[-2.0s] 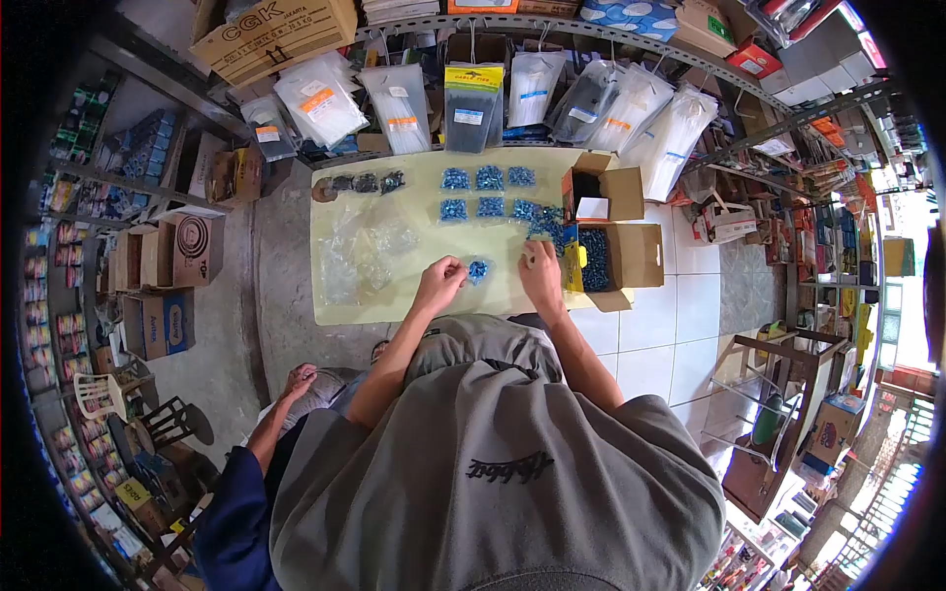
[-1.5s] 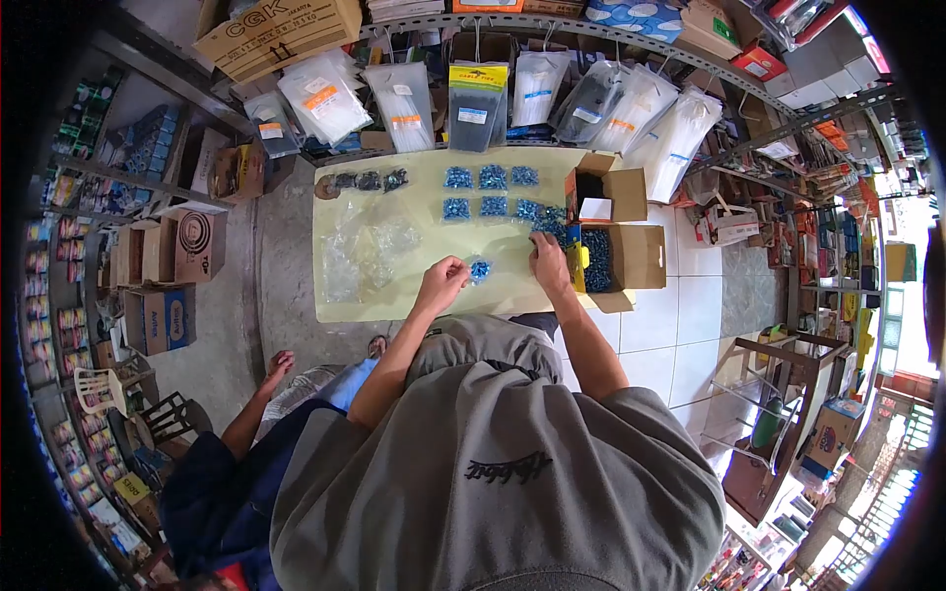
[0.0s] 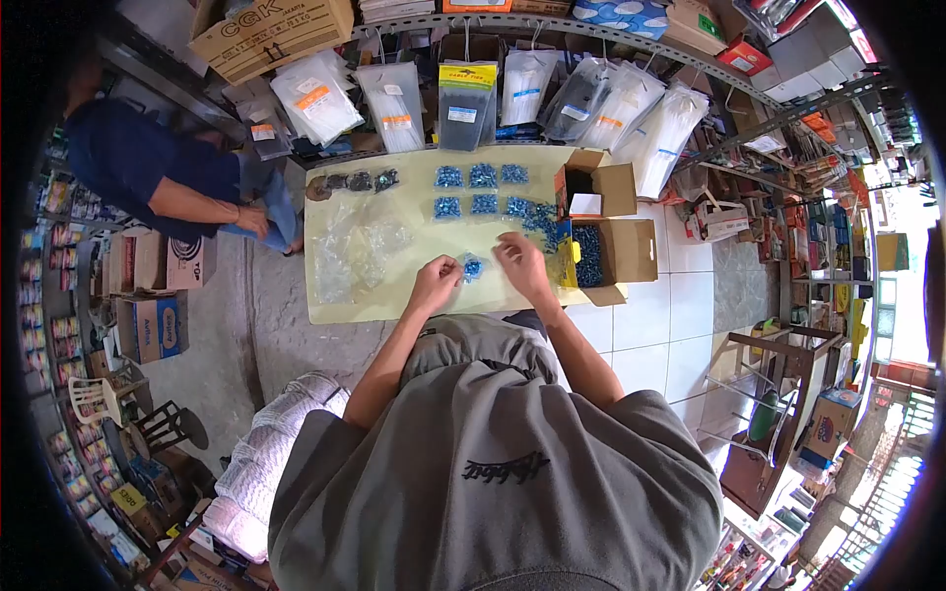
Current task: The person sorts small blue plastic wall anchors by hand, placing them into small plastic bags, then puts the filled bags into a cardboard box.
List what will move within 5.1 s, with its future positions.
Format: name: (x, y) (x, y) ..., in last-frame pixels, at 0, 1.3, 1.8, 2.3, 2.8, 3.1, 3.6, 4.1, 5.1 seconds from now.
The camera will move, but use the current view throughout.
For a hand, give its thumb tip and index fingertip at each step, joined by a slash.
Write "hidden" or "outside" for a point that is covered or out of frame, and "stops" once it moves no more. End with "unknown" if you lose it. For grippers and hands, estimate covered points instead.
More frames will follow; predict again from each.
right hand: (497, 256)/(502, 242) (529, 251)/(529, 243) (541, 253)/(540, 250) (492, 262)/(490, 256) (485, 262)/(483, 256) (485, 259)/(485, 252) (541, 246)/(539, 235) (542, 246)/(542, 239) (510, 252)/(512, 245)

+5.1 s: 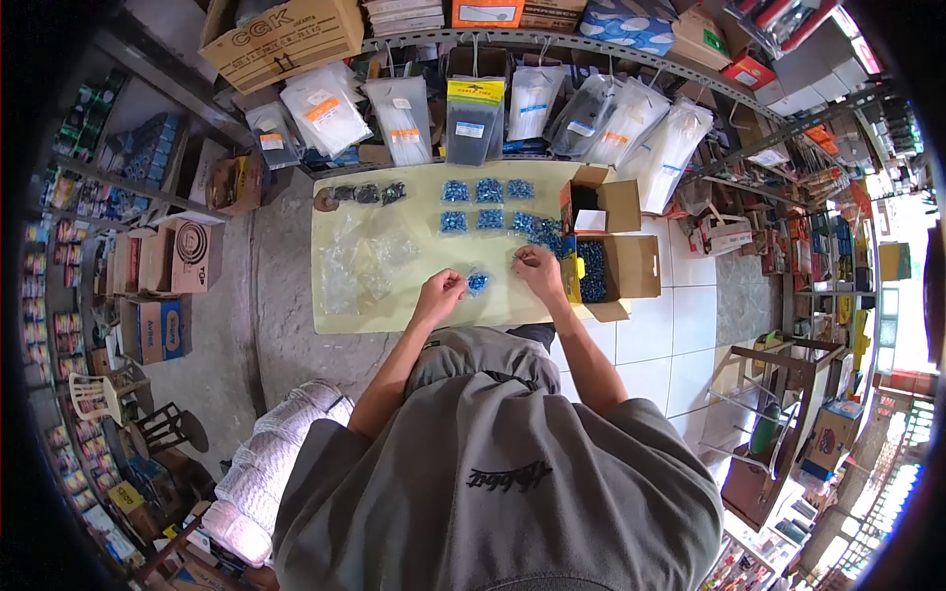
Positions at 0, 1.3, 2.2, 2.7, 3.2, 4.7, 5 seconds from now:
small clear bag of blue anchors: (476, 282) (478, 282) (474, 281) (477, 272) (476, 279) (476, 272) (464, 263)
left hand: (465, 282)/(463, 284) (467, 280)/(466, 282) (464, 278)/(465, 281) (462, 274)/(464, 261) (475, 272)/(478, 266) (464, 287)/(464, 266) (459, 282)/(452, 260)
right hand: (515, 267)/(517, 260) (537, 249)/(539, 245) (483, 281)/(492, 274) (483, 275)/(488, 253) (488, 276)/(489, 256) (488, 282)/(488, 260) (468, 275)/(470, 254)

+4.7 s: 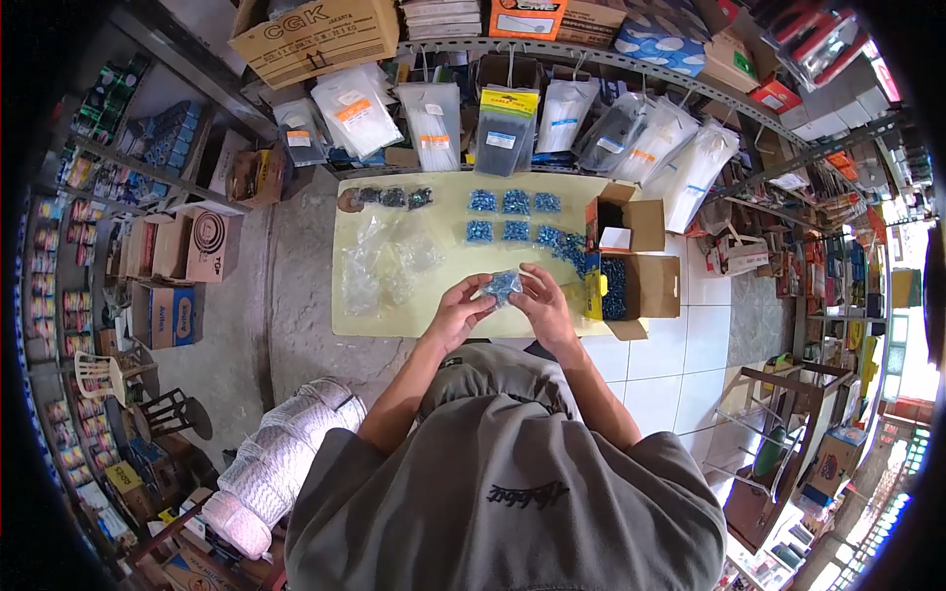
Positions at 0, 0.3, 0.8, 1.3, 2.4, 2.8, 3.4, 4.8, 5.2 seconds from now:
small clear bag of blue anchors: (503, 285) (491, 275) (479, 256) stops
pile of loose blue anchors: (572, 248) (572, 248) (572, 248) (572, 248) hidden hidden hidden (555, 266) (553, 265)
left hand: (491, 299)/(491, 278) (484, 294)/(478, 271) (468, 261)/(477, 261) (434, 275)/(430, 259) (534, 235)/(541, 222) (534, 236)/(541, 223) (534, 236)/(542, 222) (548, 276)/(554, 255) (541, 276)/(547, 257)
right hand: (514, 296)/(515, 274) (494, 288)/(497, 267) (484, 270)/(476, 249) (537, 263)/(555, 240) (556, 243)/(565, 224) (562, 243)/(565, 231) (561, 241)/(565, 224) (553, 273)/(560, 256) (552, 267)/(564, 250)

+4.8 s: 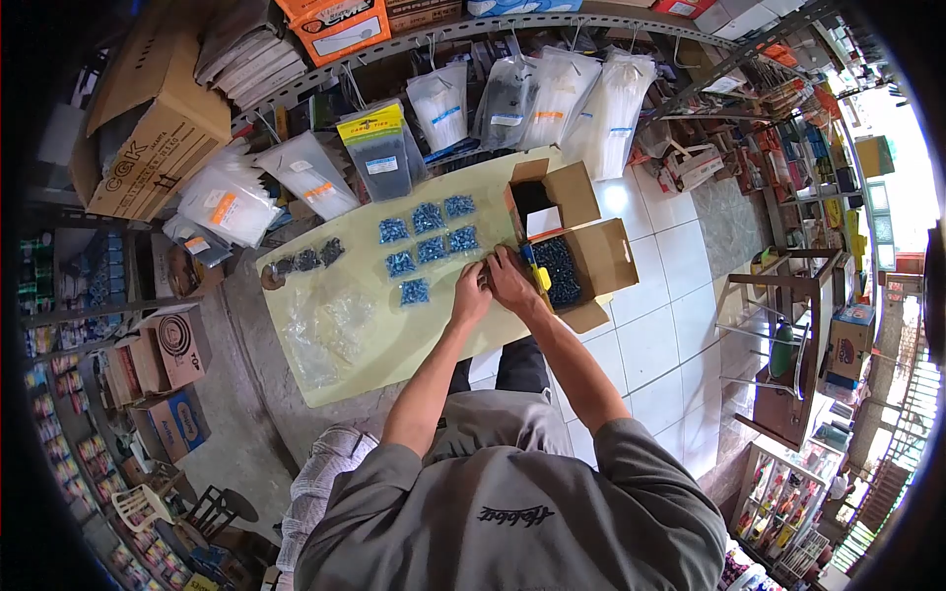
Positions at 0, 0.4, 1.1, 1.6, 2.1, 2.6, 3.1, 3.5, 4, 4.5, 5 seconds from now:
pile of loose blue anchors: (489, 270) (486, 271) hidden hidden hidden (491, 280) (514, 265) stops
left hand: (485, 285)/(484, 260) (478, 287)/(477, 264) (486, 289)/(485, 267) (482, 276)/(485, 266) (479, 273)/(487, 270) (479, 275)/(492, 268) (497, 287)/(489, 256) (512, 239)/(514, 213) (520, 221)/(521, 212) (514, 260)/(520, 242) (552, 276)/(545, 276)
right hand: (490, 279)/(490, 259) (484, 276)/(491, 253) (487, 265)/(495, 245) (488, 269)/(493, 249) (496, 272)/(499, 253) (500, 276)/(500, 257) (566, 325)/(571, 325) (593, 321)/(573, 316) (599, 309)/(582, 295) (588, 325)/(563, 314) (544, 324)/(537, 314)

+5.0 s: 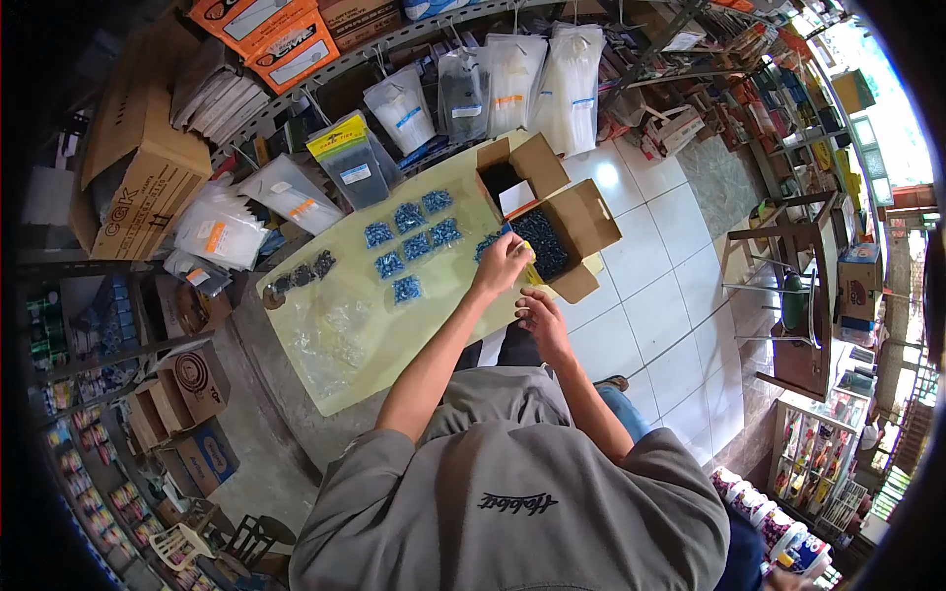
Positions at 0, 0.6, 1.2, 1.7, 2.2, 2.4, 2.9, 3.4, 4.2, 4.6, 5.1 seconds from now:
left hand: (530, 251)/(524, 252) (521, 236)/(531, 226) (516, 257)/(505, 248) (521, 249)/(513, 244) stops
right hand: (530, 299)/(523, 291) (530, 262)/(540, 240) (529, 254)/(528, 239) (538, 255)/(529, 246) (533, 251)/(511, 225) (532, 251)/(514, 231) (530, 248)/(516, 233) (529, 249)/(516, 241) (524, 239)/(521, 240) (539, 255)/(530, 236) (539, 250)/(528, 231)

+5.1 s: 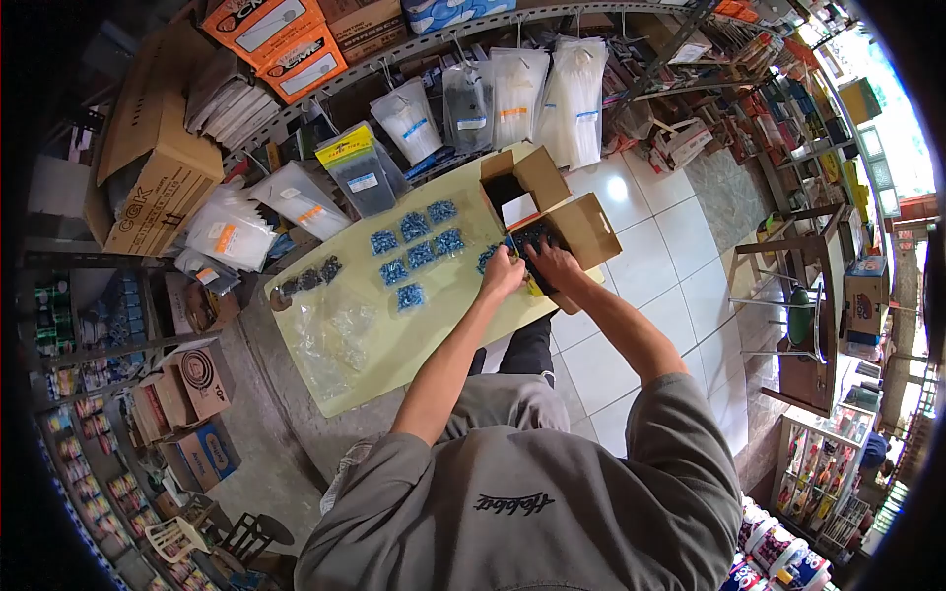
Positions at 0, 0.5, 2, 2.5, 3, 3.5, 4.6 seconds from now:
right hand: (540, 261)/(530, 242) (532, 247)/(538, 231) (540, 228)/(526, 236) (525, 229)/(522, 237) (528, 229)/(520, 235) (526, 224)/(521, 238) (541, 231)/(528, 232)

